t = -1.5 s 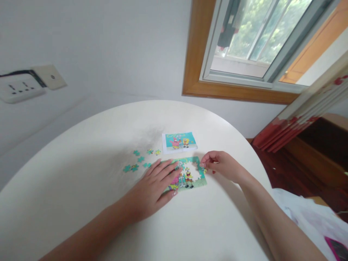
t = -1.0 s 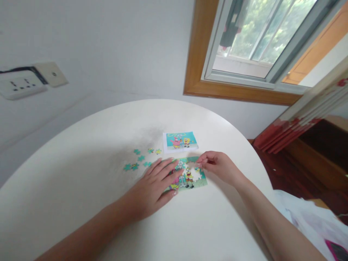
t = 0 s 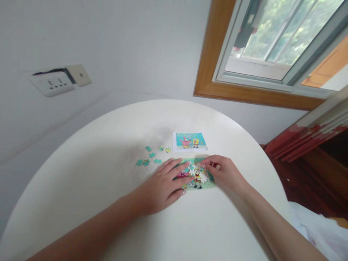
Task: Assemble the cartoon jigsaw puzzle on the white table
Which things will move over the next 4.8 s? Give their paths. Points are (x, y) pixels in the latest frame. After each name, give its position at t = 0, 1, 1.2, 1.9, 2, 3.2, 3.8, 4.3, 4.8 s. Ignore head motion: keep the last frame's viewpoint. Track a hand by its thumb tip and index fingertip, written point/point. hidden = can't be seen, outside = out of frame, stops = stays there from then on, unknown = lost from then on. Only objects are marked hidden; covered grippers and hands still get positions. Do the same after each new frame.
teal puzzle piece with yellow and black marks: (200, 166) (202, 165) (204, 166) (206, 170) (204, 169) (188, 175) (155, 166) (156, 169) (156, 169)
left hand: (181, 191)/(195, 179) (181, 190)/(195, 180) (181, 190)/(194, 180) (181, 190)/(195, 180) (181, 190)/(194, 180) (179, 177)/(182, 173) (153, 167)/(155, 166) (144, 156)/(148, 155) (141, 164)/(144, 160)
right hand: (203, 165)/(199, 166) (205, 165)/(203, 167) (207, 166)/(206, 167) (208, 171)/(205, 172) (208, 169)/(204, 171) (196, 176)/(190, 173) (202, 165)/(197, 165) stops

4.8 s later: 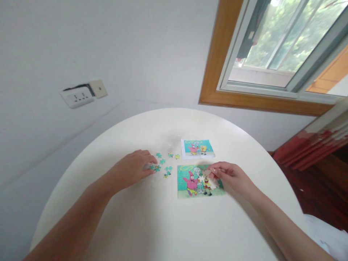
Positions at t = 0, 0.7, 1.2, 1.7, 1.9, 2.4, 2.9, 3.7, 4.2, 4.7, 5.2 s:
teal puzzle piece with a yellow edge: (171, 155) (171, 155) (170, 156) (167, 156) (164, 157) (176, 157) (208, 171) (208, 172) (212, 172) (210, 175) (209, 176)
left hand: (153, 169)/(156, 166) (151, 164)/(160, 164) (146, 156)/(154, 154) (155, 160)/(162, 155) (161, 159)/(163, 158) (174, 156)/(177, 158) (200, 194)/(211, 184) (201, 199)/(211, 187) stops
right hand: (213, 169)/(208, 170) (182, 166)/(174, 165) (175, 156)/(172, 153) (173, 156)/(169, 155) (170, 157)/(165, 157) (179, 158)/(179, 156) (212, 172)/(207, 172) (211, 174)/(208, 173) (214, 172)/(211, 172) (213, 178)/(209, 178) (213, 178)/(210, 179)

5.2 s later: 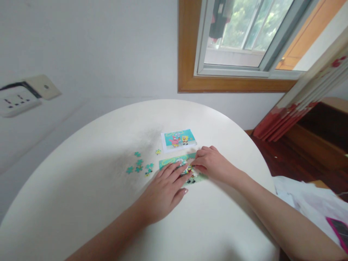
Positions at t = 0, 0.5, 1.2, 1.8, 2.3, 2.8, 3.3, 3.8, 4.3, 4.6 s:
mostly yellow puzzle piece: (158, 152) (158, 152) (158, 152) (158, 152) (160, 153) (159, 154) (159, 156) (156, 155) (181, 154) (188, 161)
left hand: (184, 190)/(194, 174) (184, 190)/(193, 174) (185, 191)/(193, 174) (165, 171)/(174, 165) (141, 156)/(148, 150) (141, 156)/(147, 149) (142, 157)/(147, 149) (143, 156)/(147, 149) (162, 171)/(171, 168) (175, 175)/(182, 172)
right hand: (196, 167)/(193, 168) (199, 166)/(194, 168) (199, 161)/(194, 163) (173, 150)/(166, 149) (163, 153)/(160, 153) (162, 153)/(159, 152) (160, 156)/(159, 155) (159, 156)/(157, 156) (183, 153)/(183, 156) (191, 162)/(190, 163)

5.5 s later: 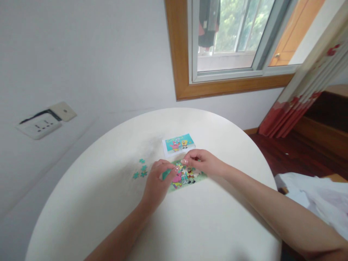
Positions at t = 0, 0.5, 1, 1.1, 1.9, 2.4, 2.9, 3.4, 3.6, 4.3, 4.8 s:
mostly yellow puzzle piece: (181, 162) (183, 166) (186, 167) stops
left hand: (176, 169)/(176, 173) (180, 171)/(180, 175) (179, 175)/(181, 169) (181, 176)/(182, 169) (184, 179)/(183, 169) (183, 179)/(184, 171) (184, 179)/(184, 174) (183, 178)/(183, 175) (183, 178)/(183, 175) (138, 158)/(141, 154) (137, 158)/(141, 154)
right hand: (183, 164)/(186, 169) (183, 166)/(188, 170) (186, 166)/(188, 167) (186, 167)/(188, 167) (185, 169)/(188, 166) (195, 167)/(187, 169) (197, 166)/(188, 172) (196, 166)/(187, 171) (196, 166)/(187, 170) (198, 164)/(189, 170) (200, 160)/(190, 164)

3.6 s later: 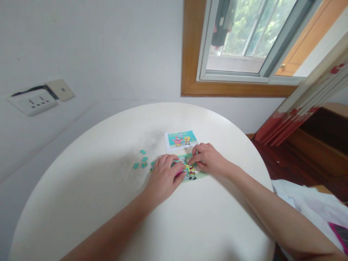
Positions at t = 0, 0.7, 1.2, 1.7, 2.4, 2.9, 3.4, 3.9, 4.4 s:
left hand: (184, 173)/(184, 170) (140, 148)/(143, 144) (139, 148)/(143, 144) (151, 152)/(154, 149) (176, 173)/(179, 165) (177, 177)/(180, 163) (179, 179)/(182, 166) (180, 178)/(182, 169) (179, 178)/(182, 169)
right hand: (197, 163)/(188, 166) (200, 161)/(190, 166) (202, 157)/(192, 161) (204, 156)/(195, 157) (198, 162)/(192, 160) (201, 159)/(193, 158) (191, 171)/(185, 165) stops

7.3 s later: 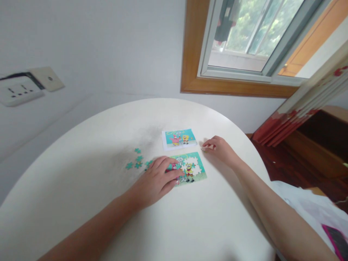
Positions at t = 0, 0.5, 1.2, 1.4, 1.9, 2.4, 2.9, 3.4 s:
teal puzzle piece with a yellow edge: (193, 165) (194, 164) (194, 164) (193, 162) (186, 160) (179, 164) (187, 160) (185, 165)
left hand: (175, 180)/(184, 175) (181, 182)/(192, 172) (181, 183)/(191, 173) (180, 182)/(192, 173) (175, 172)/(183, 167) (179, 171)/(180, 170) (174, 167)/(180, 162) (177, 173)/(180, 167)
right hand: (205, 149)/(202, 147) (197, 168)/(193, 164) (198, 166)/(194, 165) (198, 163)/(195, 163) (192, 163)/(188, 163) (185, 166)/(183, 166) (190, 162)/(186, 161) (188, 166)/(185, 165)

